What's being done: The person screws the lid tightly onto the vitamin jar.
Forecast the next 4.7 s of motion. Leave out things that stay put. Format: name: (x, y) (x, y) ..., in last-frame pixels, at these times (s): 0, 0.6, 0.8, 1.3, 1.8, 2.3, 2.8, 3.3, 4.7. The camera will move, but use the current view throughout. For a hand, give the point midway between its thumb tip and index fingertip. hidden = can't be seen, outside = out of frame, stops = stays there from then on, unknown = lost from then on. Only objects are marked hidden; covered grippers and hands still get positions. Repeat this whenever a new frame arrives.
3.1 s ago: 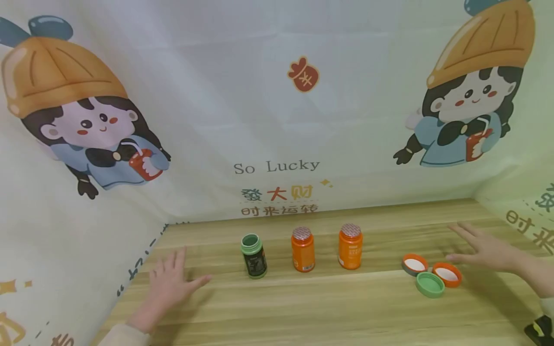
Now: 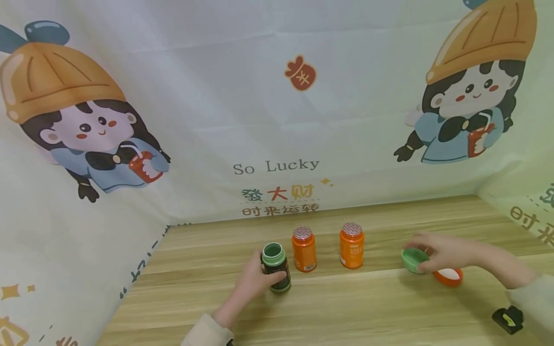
green jar with black label: (277, 270) (306, 283) (317, 286) (323, 288) stops
green lid: (415, 260) (382, 251) (367, 249) (343, 260) (340, 259) (335, 255) (322, 261) (320, 271) (318, 268)
left hand: (271, 258) (299, 269) (310, 272) (314, 276) (315, 276) (315, 277) (315, 271) (316, 274) (317, 282)
right hand: (392, 254) (362, 246) (350, 244) (327, 256) (325, 255) (317, 252) (307, 262) stops

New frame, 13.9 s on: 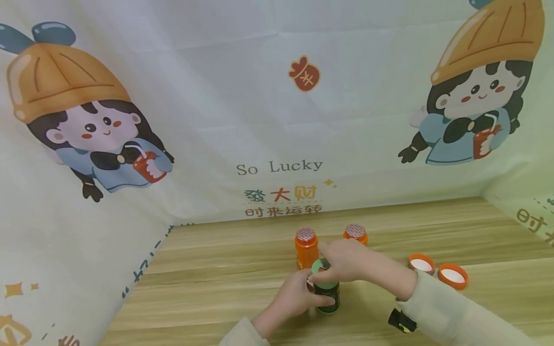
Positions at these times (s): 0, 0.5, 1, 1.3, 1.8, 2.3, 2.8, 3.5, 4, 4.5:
green jar with black label: (326, 293) (327, 293) (327, 293) (327, 293) (327, 293) (327, 294) (327, 293) (299, 283) (262, 269) (255, 270)
green lid: (322, 270) (324, 270) (325, 273) (325, 274) (324, 275) (325, 274) (324, 274) (295, 260) (256, 250) (250, 251)
left hand: (323, 279) (322, 279) (321, 280) (321, 280) (320, 280) (321, 280) (321, 281) (294, 270) (258, 258) (252, 258)
right hand: (308, 264) (308, 254) (316, 271) (315, 270) (311, 271) (309, 269) (309, 269) (354, 255) (385, 255) (400, 257)

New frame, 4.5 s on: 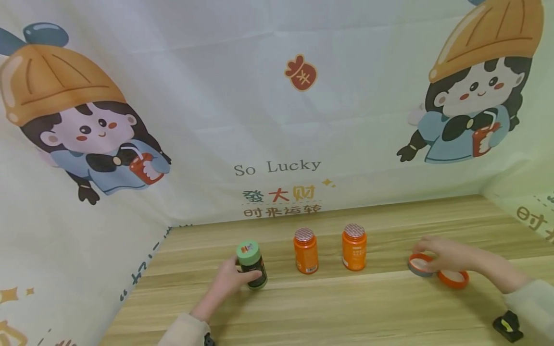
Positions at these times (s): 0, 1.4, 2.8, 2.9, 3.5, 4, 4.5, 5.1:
orange vitamin jar: (306, 253) (306, 253) (308, 262) (309, 265) (319, 283) (323, 288) stops
all-orange lid with white liner: (453, 277) (452, 276) (445, 267) (441, 263) (391, 256) (349, 256) (326, 244) (319, 258)
left hand: (250, 259) (293, 235) (303, 253) (304, 255) (313, 270) (318, 278) stops
right hand: (399, 257) (413, 260) (420, 258) (416, 256) (370, 252) (330, 251) (310, 241) (314, 257)

